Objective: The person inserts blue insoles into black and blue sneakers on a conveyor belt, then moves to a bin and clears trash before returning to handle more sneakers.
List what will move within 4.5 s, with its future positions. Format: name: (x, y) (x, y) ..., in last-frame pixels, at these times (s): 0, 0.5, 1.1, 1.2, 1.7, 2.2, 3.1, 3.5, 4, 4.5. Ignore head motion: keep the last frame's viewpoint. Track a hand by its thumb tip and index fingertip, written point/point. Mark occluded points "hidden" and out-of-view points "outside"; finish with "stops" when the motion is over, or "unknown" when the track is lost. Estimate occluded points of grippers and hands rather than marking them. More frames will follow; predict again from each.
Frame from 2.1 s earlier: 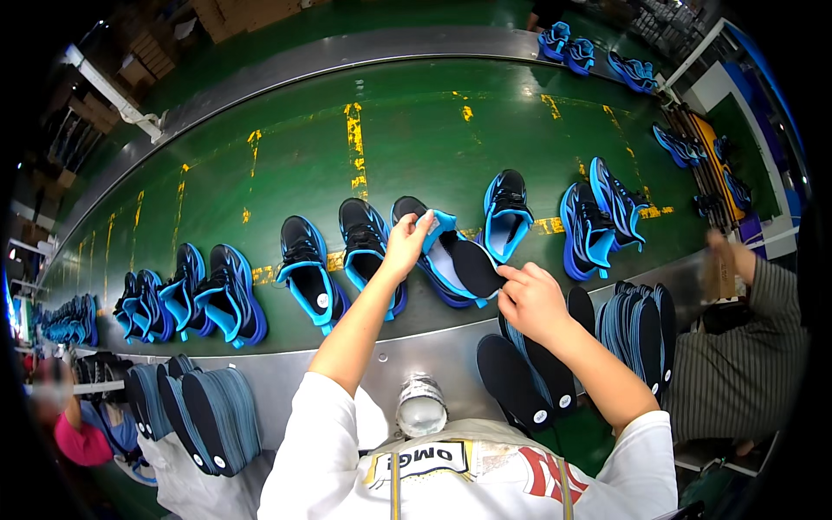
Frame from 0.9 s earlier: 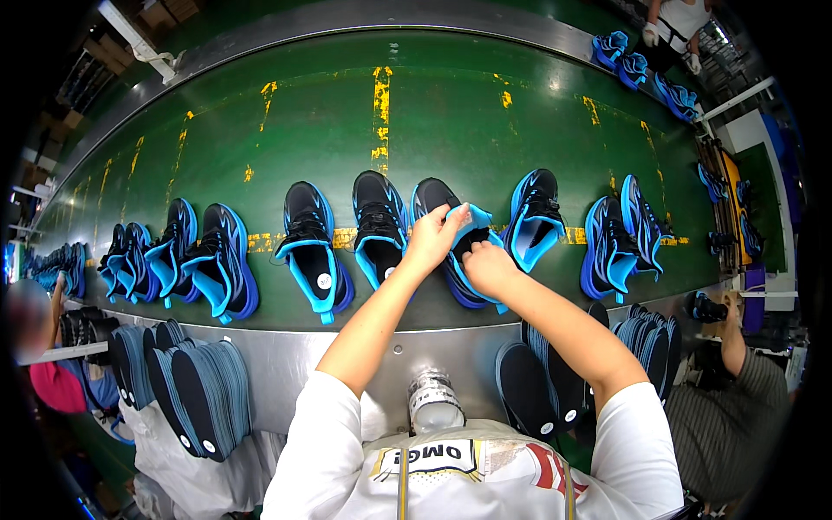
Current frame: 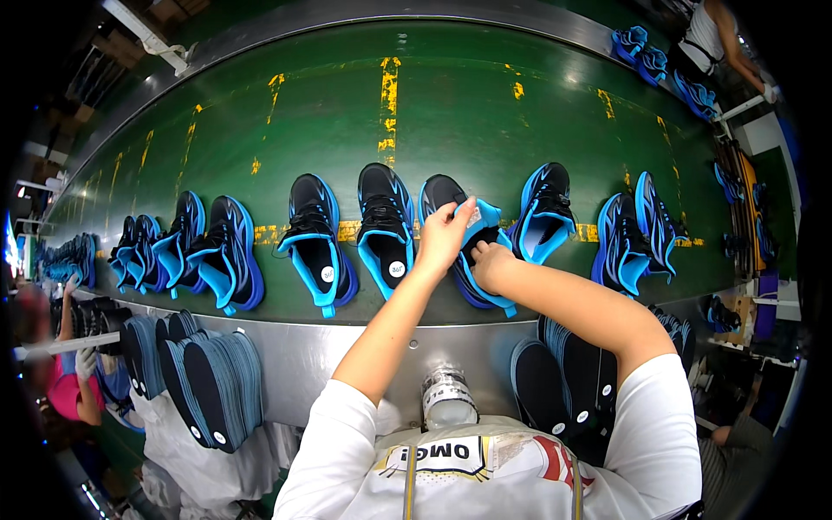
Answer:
black and blue sneaker: (543, 213) (543, 213) (543, 213) (543, 213) (543, 213) (543, 213) (543, 213) (539, 221) (555, 245) (552, 242)
black and blue insole: hidden hidden hidden hidden hidden hidden hidden (626, 351) (618, 304) (568, 260)
left hand: (473, 200)/(470, 214) (495, 233)/(482, 215) (471, 216)/(460, 212) (460, 204)/(452, 212) (466, 233)/(463, 217) (462, 242)/(458, 232) (431, 190)/(431, 202) (535, 221)/(548, 188) (572, 216)/(540, 220) (569, 217)/(546, 229)
right hand: (484, 280)/(481, 272) (464, 270)/(451, 245) (471, 269)/(461, 259) (482, 306)/(495, 293) (483, 303)/(474, 269) (500, 324)/(501, 309) (603, 377)/(617, 349) (620, 388)/(630, 368) (602, 293)/(601, 295) (561, 288)/(570, 277)

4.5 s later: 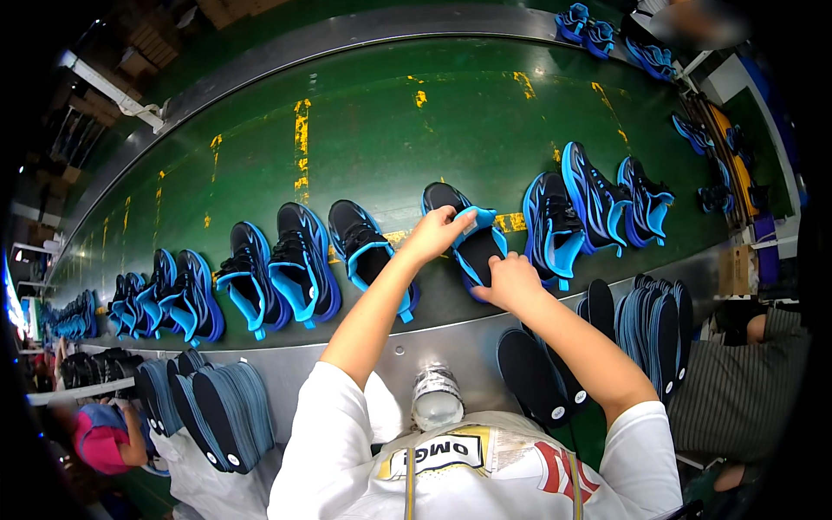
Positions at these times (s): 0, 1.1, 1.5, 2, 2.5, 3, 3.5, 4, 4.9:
black and blue sneaker: (553, 229) (553, 229) (553, 229) (553, 229) (553, 229) (553, 229) (542, 226) (524, 240) (521, 238)
black and blue insole: (530, 374) (530, 374) (530, 374) (530, 374) (546, 369) (559, 365) (633, 258) (557, 247) (545, 248)
left hand: (473, 212)/(457, 229) (472, 222)/(461, 235) (468, 217)/(451, 202) (472, 248)/(467, 230) (440, 225)/(432, 224) (567, 223)/(555, 214) (545, 196)/(529, 184) (535, 205)/(513, 219) (537, 218)/(514, 216)
right hand: (485, 286)/(497, 272) (476, 267)/(480, 261) (487, 278)/(484, 273) (503, 301)/(507, 293) (508, 325)/(507, 294) (562, 409)/(577, 390) (630, 307)/(636, 293) (563, 272)/(564, 270) (544, 271)/(553, 259)

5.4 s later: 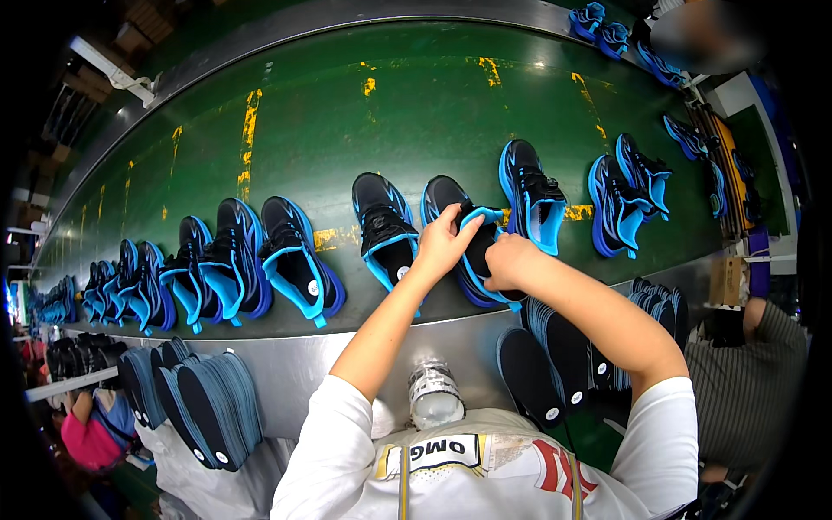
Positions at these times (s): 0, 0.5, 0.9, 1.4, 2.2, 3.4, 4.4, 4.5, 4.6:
black and blue sneaker: (465, 240) (465, 242) (465, 242) (466, 241) (463, 238) (442, 241) stops
black and blue sneaker: (533, 196) (533, 196) (533, 196) (533, 196) (533, 196) (533, 196) (543, 247) stops
black and blue insole: (480, 250) (477, 252) (475, 252) (477, 247) (478, 248) hidden hidden hidden (450, 265)
black and blue insole: hidden hidden hidden hidden hidden (634, 327) (613, 288) (609, 283) (589, 270)
left hand: (478, 222)/(464, 212) (472, 215)/(459, 226) (472, 218)/(459, 225) (471, 211)/(460, 228) (461, 218)/(448, 219) (519, 194)/(515, 166) (532, 204)/(516, 211) (533, 203)/(517, 211) (536, 206)/(517, 219)
right hand: (490, 289)/(500, 264) (476, 266)/(481, 267) (469, 264)/(474, 261) (478, 275)/(475, 271) (472, 285)/(475, 271) (579, 348)/(593, 314) (570, 277)/(571, 280) (566, 273)/(566, 275) (555, 265)/(554, 266)

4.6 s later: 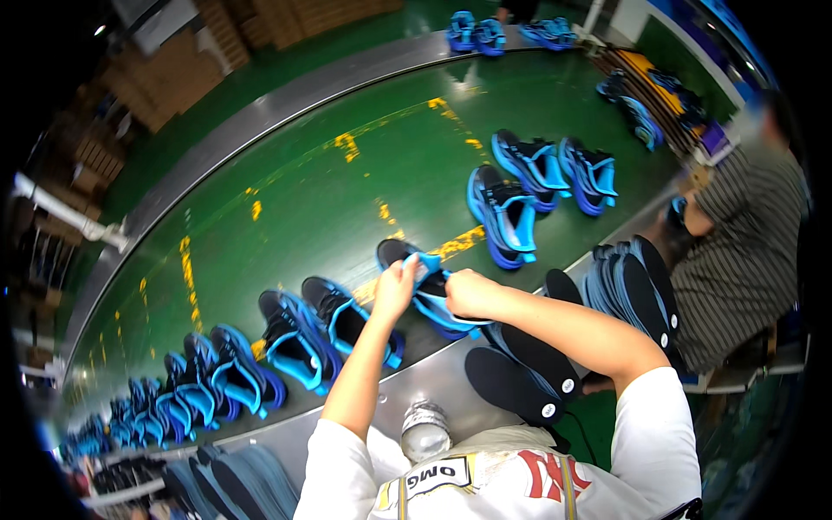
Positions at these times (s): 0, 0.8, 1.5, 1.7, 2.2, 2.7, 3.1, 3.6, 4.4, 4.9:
black and blue sneaker: (429, 289) (426, 284) (428, 287) (423, 287) (420, 297) (400, 283) (400, 286) (405, 279) stops
black and blue sneaker: (502, 216) (502, 216) (502, 216) (502, 216) (502, 216) (502, 216) (502, 216) (502, 216) (477, 243) (468, 243)
black and blue insole: (450, 307) (436, 289) (439, 292) (436, 295) (426, 283) stops
black and blue insole: (511, 385) (511, 385) (511, 385) (511, 385) (511, 385) (511, 385) (511, 385) (550, 351) (565, 219) (491, 237)
left hand: (413, 257)/(408, 273) (422, 263)/(416, 274) (422, 265)/(408, 268) (431, 276)/(421, 266) (426, 306)/(416, 302) (381, 286)/(381, 281) (382, 283)/(375, 278) (406, 199)/(400, 214) (472, 204)/(458, 218) (473, 212)/(458, 221)
right hand: (449, 304)/(453, 304) (447, 302)/(451, 299) (463, 312)/(468, 306) (467, 330)/(482, 321) (485, 349)/(477, 333) (463, 333)/(456, 311) (541, 375)/(539, 352) (558, 395)/(557, 360) (575, 263)/(580, 262) (485, 260)/(484, 257)

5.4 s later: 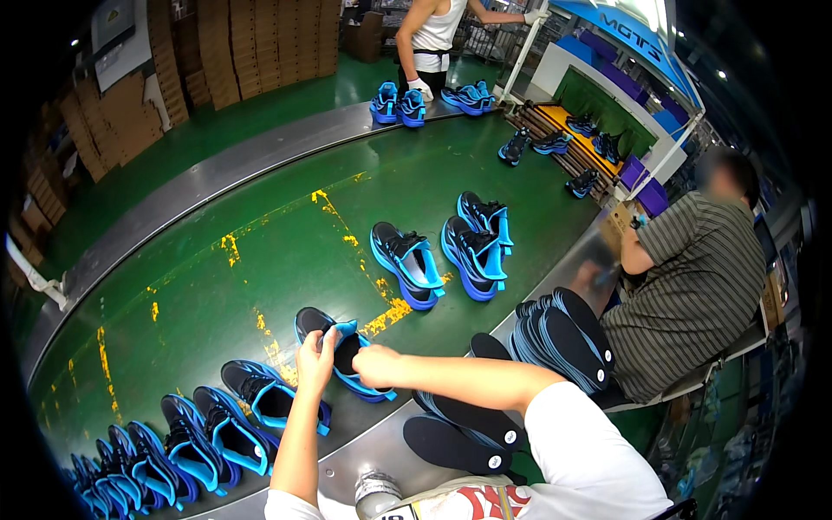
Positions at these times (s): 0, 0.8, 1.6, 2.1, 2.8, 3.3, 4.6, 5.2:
black and blue sneaker: (407, 265) (407, 265) (407, 265) (407, 265) (407, 265) (409, 261) (374, 323) (383, 323)
black and blue insole: (351, 356) (352, 356) (355, 359) (357, 361) (370, 364) stops
black and blue insole: hidden hidden hidden hidden hidden hidden (505, 283) (400, 333)
left hand: (334, 330)/(324, 335) (332, 334)/(328, 340) (354, 344)/(342, 342) (327, 334)/(320, 339) (359, 366)/(348, 365) (336, 348)/(327, 347) (387, 322)/(368, 302) (374, 305)/(364, 316)

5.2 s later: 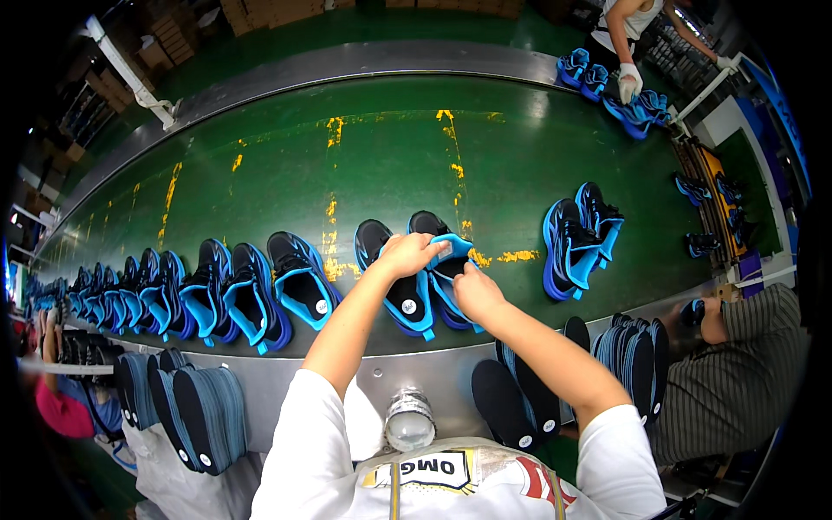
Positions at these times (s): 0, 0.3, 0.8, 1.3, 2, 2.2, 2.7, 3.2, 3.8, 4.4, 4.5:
black and blue sneaker: (446, 266) (444, 267) (444, 266) (446, 267) (441, 266) (452, 273) (463, 265) stops
black and blue sneaker: (569, 248) (569, 248) (569, 248) (569, 248) (569, 248) (569, 248) (569, 248) (564, 246) (519, 265) (510, 261) (510, 262)
black and blue insole: (503, 403) (503, 403) (503, 403) (503, 403) (503, 403) (503, 403) (503, 403) (559, 383) (639, 285) (540, 264) (542, 269)
left hand: (447, 245)/(433, 250) (444, 245)/(428, 255) (443, 245)/(428, 259) (443, 248)/(429, 250) (438, 263)/(431, 252) (440, 292)/(445, 279) (453, 226)/(447, 234) (578, 250)/(573, 228) (525, 237)/(506, 240) (515, 237)/(496, 234) (518, 237)/(499, 236)
right hand: (458, 290)/(463, 291) (457, 309)/(471, 295) (453, 285)/(456, 284) (462, 299)/(466, 298) (460, 318)/(469, 307) (478, 352)/(482, 340) (512, 409)/(522, 382) (525, 432)/(545, 401) (598, 320)/(600, 320) (513, 288)/(518, 275) (519, 300)/(526, 285)

